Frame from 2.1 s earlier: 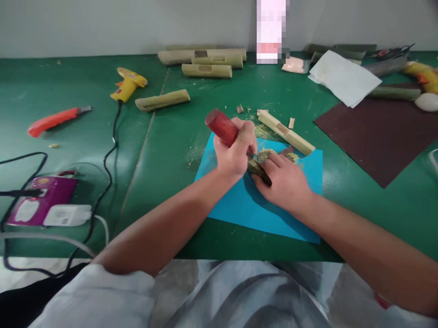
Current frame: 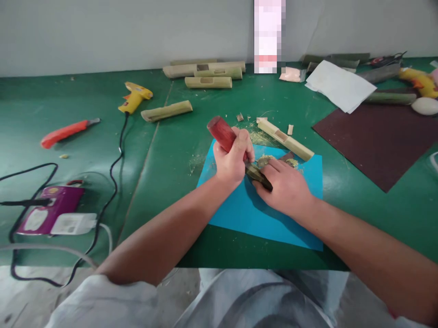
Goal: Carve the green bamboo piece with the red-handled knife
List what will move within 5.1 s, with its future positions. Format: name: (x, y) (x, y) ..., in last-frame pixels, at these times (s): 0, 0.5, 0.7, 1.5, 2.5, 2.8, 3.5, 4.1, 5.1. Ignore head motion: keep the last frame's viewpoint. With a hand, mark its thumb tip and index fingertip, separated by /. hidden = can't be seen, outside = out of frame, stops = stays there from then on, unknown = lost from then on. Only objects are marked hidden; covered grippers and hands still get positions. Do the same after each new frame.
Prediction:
red-handled carving knife: (229, 140) (227, 141) (231, 144) (233, 152) (228, 148) (234, 149) (234, 149) (228, 143) (231, 148)
left hand: (243, 128)/(244, 151) (246, 128)/(246, 150) (254, 131)/(250, 152) (257, 135)/(251, 159) (250, 132)/(249, 154) (257, 137)/(247, 162) (257, 134)/(251, 158) (248, 127)/(246, 150) (256, 132)/(250, 156)

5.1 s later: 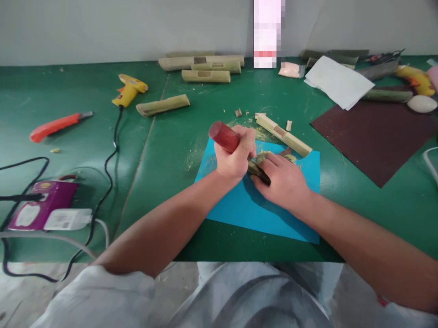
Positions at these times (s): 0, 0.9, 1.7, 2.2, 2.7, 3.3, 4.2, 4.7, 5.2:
red-handled carving knife: (230, 142) (227, 134) (228, 138) (225, 137) (229, 140) (234, 142) (217, 133) (228, 137) (232, 144)
left hand: (256, 126)/(250, 151) (248, 118)/(245, 141) (248, 123)/(248, 144) (242, 120)/(244, 144) (252, 126)/(248, 147) (261, 129)/(250, 154) (208, 111)/(232, 139) (249, 123)/(248, 146) (256, 132)/(251, 153)

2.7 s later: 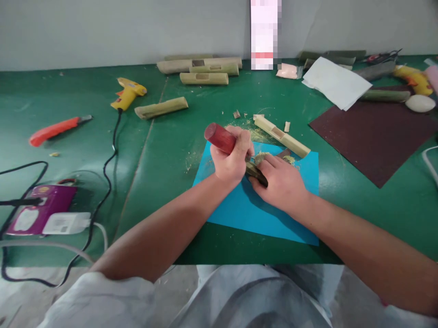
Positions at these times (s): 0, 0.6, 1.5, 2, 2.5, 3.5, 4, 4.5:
red-handled carving knife: (227, 143) (231, 144) (214, 135) (225, 140) (229, 147) (222, 137) stops
left hand: (249, 128)/(245, 149) (257, 132)/(248, 156) (204, 114)/(230, 141) (246, 126)/(245, 149) (253, 134)/(249, 155) (248, 127)/(238, 154) (245, 123)/(244, 148) (248, 126)/(246, 148)

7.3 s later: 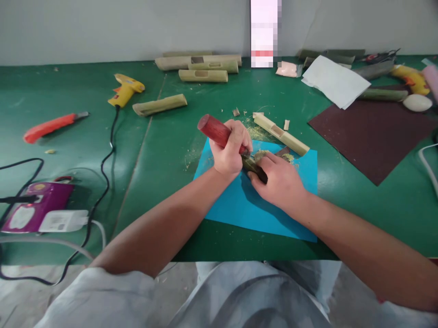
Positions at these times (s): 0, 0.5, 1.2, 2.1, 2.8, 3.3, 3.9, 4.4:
red-handled carving knife: (222, 136) (225, 140) (223, 135) (224, 134) (227, 128) (225, 127) (225, 130) (227, 131)
left hand: (242, 121)/(242, 146) (250, 126)/(245, 150) (237, 121)/(241, 145) (245, 125)/(240, 148) (215, 110)/(243, 116) (228, 112)/(233, 113) (229, 122)/(236, 116) (241, 118)/(241, 127)

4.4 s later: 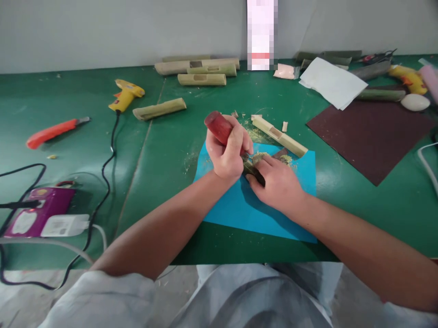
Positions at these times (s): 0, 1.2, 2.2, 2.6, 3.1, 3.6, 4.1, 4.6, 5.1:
red-handled carving knife: (225, 134) (230, 131) (230, 133) (234, 133) (231, 137) (218, 133) (225, 137) (226, 137) (230, 136)
left hand: (238, 122)/(239, 130) (237, 116)/(240, 126) (234, 123)/(242, 129) (242, 127)/(245, 131) (238, 126)/(244, 136) (222, 118)/(237, 133) (228, 127)/(238, 133) (232, 130)/(240, 133) (238, 128)/(243, 134)

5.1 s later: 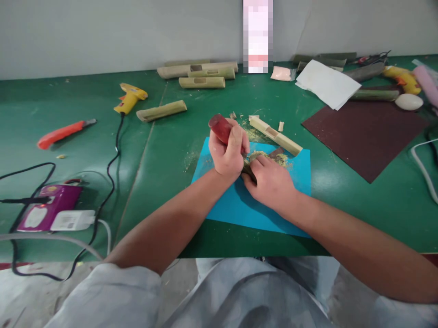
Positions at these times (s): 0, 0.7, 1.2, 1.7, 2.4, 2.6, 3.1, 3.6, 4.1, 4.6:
red-handled carving knife: (226, 135) (213, 130) (223, 134) (225, 133) (222, 137) (222, 136) (225, 139) (226, 146) (221, 142) (219, 140)
left hand: (232, 127)/(239, 133) (215, 118)/(228, 129) (231, 123)/(239, 134) (239, 123)/(240, 133) (242, 133)/(241, 145) (242, 132)/(241, 145) (248, 133)/(244, 146) (252, 137)/(243, 156) (244, 135)/(237, 155) (245, 129)/(239, 150)

